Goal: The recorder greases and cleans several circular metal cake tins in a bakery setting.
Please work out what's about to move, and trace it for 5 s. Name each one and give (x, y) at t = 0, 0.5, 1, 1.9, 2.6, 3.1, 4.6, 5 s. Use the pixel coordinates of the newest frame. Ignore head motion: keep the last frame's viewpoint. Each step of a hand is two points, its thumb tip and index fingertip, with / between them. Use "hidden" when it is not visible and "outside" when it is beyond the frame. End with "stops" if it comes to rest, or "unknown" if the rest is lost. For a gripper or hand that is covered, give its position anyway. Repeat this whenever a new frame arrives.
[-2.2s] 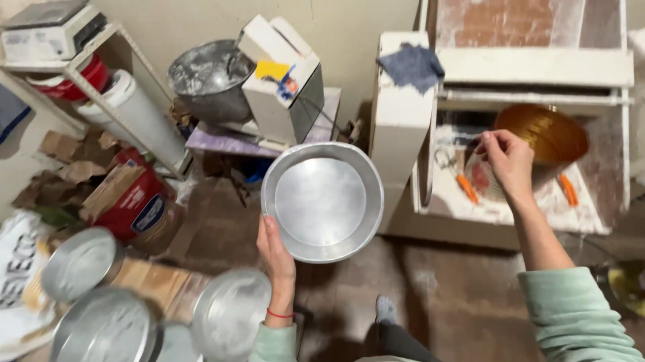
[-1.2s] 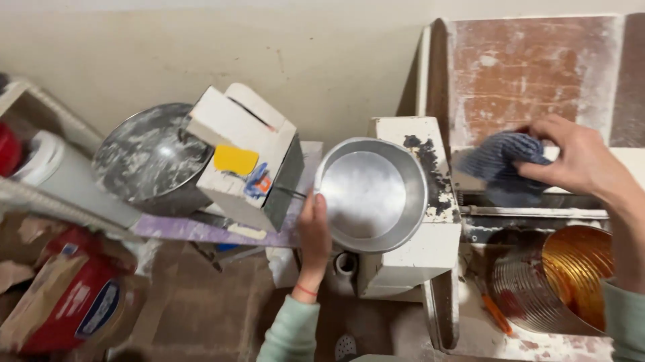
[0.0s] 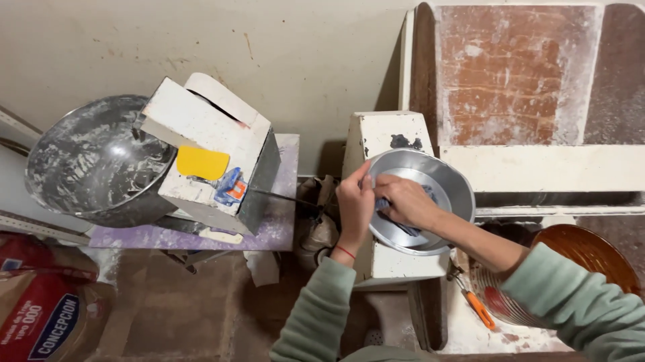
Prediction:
round metal cake tin: (419, 202) (416, 197) (419, 188) (407, 198) (405, 187) (397, 184) (403, 182) (403, 163)
blue striped cloth: (395, 213) (435, 204) (424, 190) (403, 215) (404, 185) (378, 192) (379, 189) (381, 160)
left hand: (368, 176)/(367, 162) (388, 155)/(395, 144) (381, 199)/(368, 176) (366, 158)/(368, 150) (358, 183)/(357, 166) (348, 161)/(354, 154) (352, 171)/(356, 162) (356, 144)/(360, 127)
right hand: (387, 209)/(376, 197) (456, 209)/(424, 221) (420, 169)/(428, 167) (382, 223)/(361, 220) (408, 176)/(406, 157) (375, 183)/(362, 173) (385, 186)/(362, 174) (388, 169)/(359, 146)

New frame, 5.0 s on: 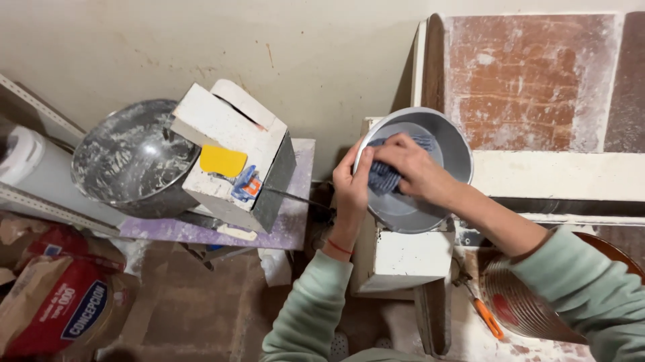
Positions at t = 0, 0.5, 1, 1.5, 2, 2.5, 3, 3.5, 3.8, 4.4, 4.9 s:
round metal cake tin: (413, 170) (401, 181) (372, 168) (335, 159) (351, 161) (261, 167) (101, 333) outside outside outside outside
blue striped cloth: (391, 166) (399, 181) (450, 102) (457, 113) (302, 224) (418, 158) (365, 172) hidden hidden hidden hidden
left hand: (368, 150)/(373, 135) (358, 148)/(360, 138) (318, 138)/(318, 132) (264, 148)/(273, 136) (281, 169)/(281, 145) (187, 202)/(192, 176) outside outside outside outside outside
right hand: (399, 176)/(371, 153) (395, 229)/(385, 223) (436, 157)/(407, 153) (464, 112)/(476, 89) (345, 205)/(303, 182) (438, 154)/(423, 132) (260, 216)/(250, 192) outside outside outside outside

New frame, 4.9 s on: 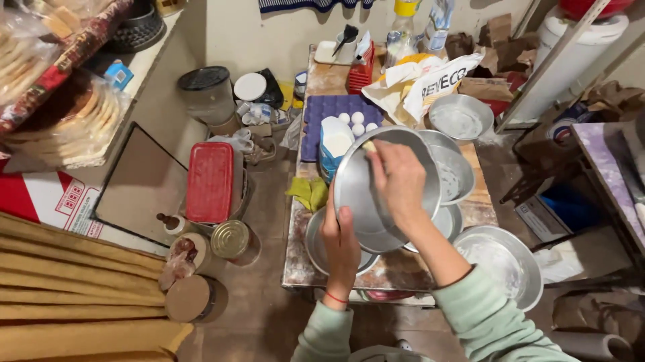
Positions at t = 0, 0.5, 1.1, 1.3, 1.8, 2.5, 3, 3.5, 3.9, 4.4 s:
round metal cake tin: (386, 189) (373, 176) (380, 179) (383, 179) (386, 179) (398, 182) (399, 182) (404, 191) (402, 191) (405, 205)
piece of butter: (369, 147) (351, 196) (388, 181) (393, 179) (419, 175) (363, 178) (388, 179) (371, 209) hidden hidden
left hand: (342, 206)/(338, 178) (338, 202)/(327, 175) (346, 201)/(334, 170) (344, 199)/(335, 170) (346, 200)/(334, 172) (358, 205)/(347, 177) (362, 201)/(350, 171) (360, 205)/(354, 178) (357, 202)/(354, 176) (373, 195)/(375, 167)
right hand: (372, 154)/(375, 143) (357, 203)/(356, 192) (393, 180)/(398, 155) (395, 185)/(392, 169) (411, 176)/(419, 159) (357, 180)/(360, 163) (386, 185)/(389, 164) (373, 216)/(370, 197) (365, 224)/(363, 215) (448, 195)/(440, 191)

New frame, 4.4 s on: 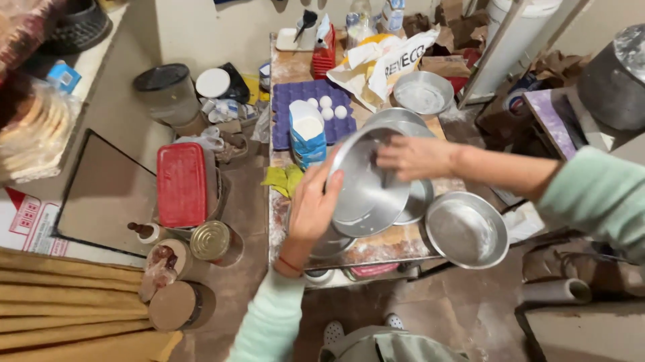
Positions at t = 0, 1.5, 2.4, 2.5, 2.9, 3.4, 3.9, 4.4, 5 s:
round metal cake tin: (369, 181) (378, 167) (365, 171) (373, 177) (371, 179) (382, 192) (370, 185) (372, 175) (383, 179)
piece of butter: hidden (382, 136) (357, 200) (384, 167) hidden hidden hidden (384, 206) (394, 205)
left hand: (338, 174)/(338, 147) (336, 185)/(326, 156) (330, 183)/(321, 155) (338, 188)/(329, 158) (330, 183)/(327, 159) (346, 176)/(345, 152) (337, 174)/(337, 152) (331, 178)/(327, 156) (329, 185)/(334, 167)
right hand: (413, 170)/(406, 167) (379, 145)/(386, 129) (362, 201)/(363, 189) (385, 174)/(392, 170) (347, 215)/(345, 208) (396, 168)/(385, 162) (392, 195)/(379, 182) (402, 169)/(386, 142) (356, 204)/(334, 179)

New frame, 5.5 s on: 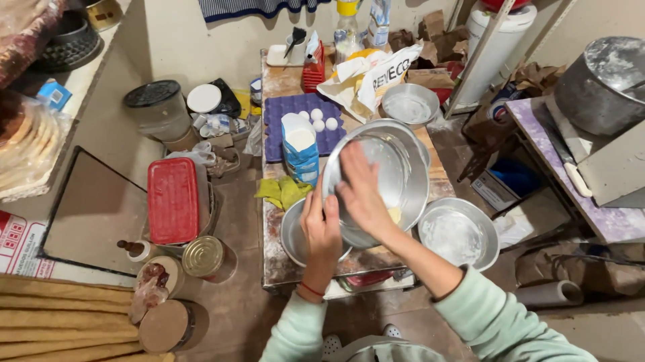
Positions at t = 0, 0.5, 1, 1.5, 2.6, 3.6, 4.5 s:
round metal cake tin: (375, 183) (369, 190) (365, 195) (369, 184) (348, 183) (223, 215) (254, 230)
round metal cake tin: (314, 233) (314, 233) (314, 233) (314, 233) (314, 233) (314, 233) (381, 193)
piece of butter: (394, 215) (385, 216) (376, 216) (367, 216) (351, 196) (367, 236) (438, 229)
left hand: (331, 197)/(323, 172) (321, 197)/(316, 177) (321, 199)/(317, 178) (332, 184)/(326, 158) (308, 189)/(304, 169) (180, 247)/(194, 248) (211, 249)/(215, 242)
right hand: (342, 187)/(344, 149) (371, 196)/(359, 161) (361, 192)/(354, 161) (396, 171)/(375, 144) (363, 196)/(357, 196) (361, 217)/(362, 232) (431, 214)/(425, 217)

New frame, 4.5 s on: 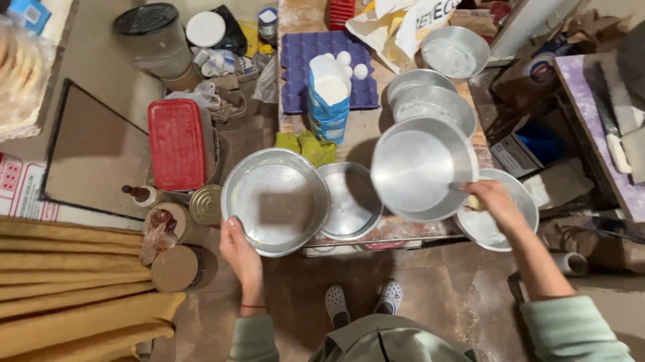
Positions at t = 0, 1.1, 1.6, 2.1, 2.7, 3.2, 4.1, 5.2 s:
round metal cake tin: (275, 202) (472, 189) (472, 189) (472, 189) (472, 189) (472, 189) (472, 189) hidden
round metal cake tin: (424, 169) (582, 166) (424, 143) (283, 147) (253, 155) (383, 138) outside outside
piece of butter: (473, 202) (591, 226) (494, 192) hidden hidden (423, 191) hidden hidden
left hand: (231, 220)/(234, 212) (442, 190)/(419, 174) (354, 167)/(354, 157) (236, 186)/(233, 168) (205, 196)/(204, 178) (310, 156)/(317, 141) outside outside
right hand: (467, 186)/(458, 188) (588, 205)/(575, 216) (493, 183)/(483, 187) (409, 216)/(396, 196) (384, 173)/(385, 172) (485, 165)/(483, 160) outside outside

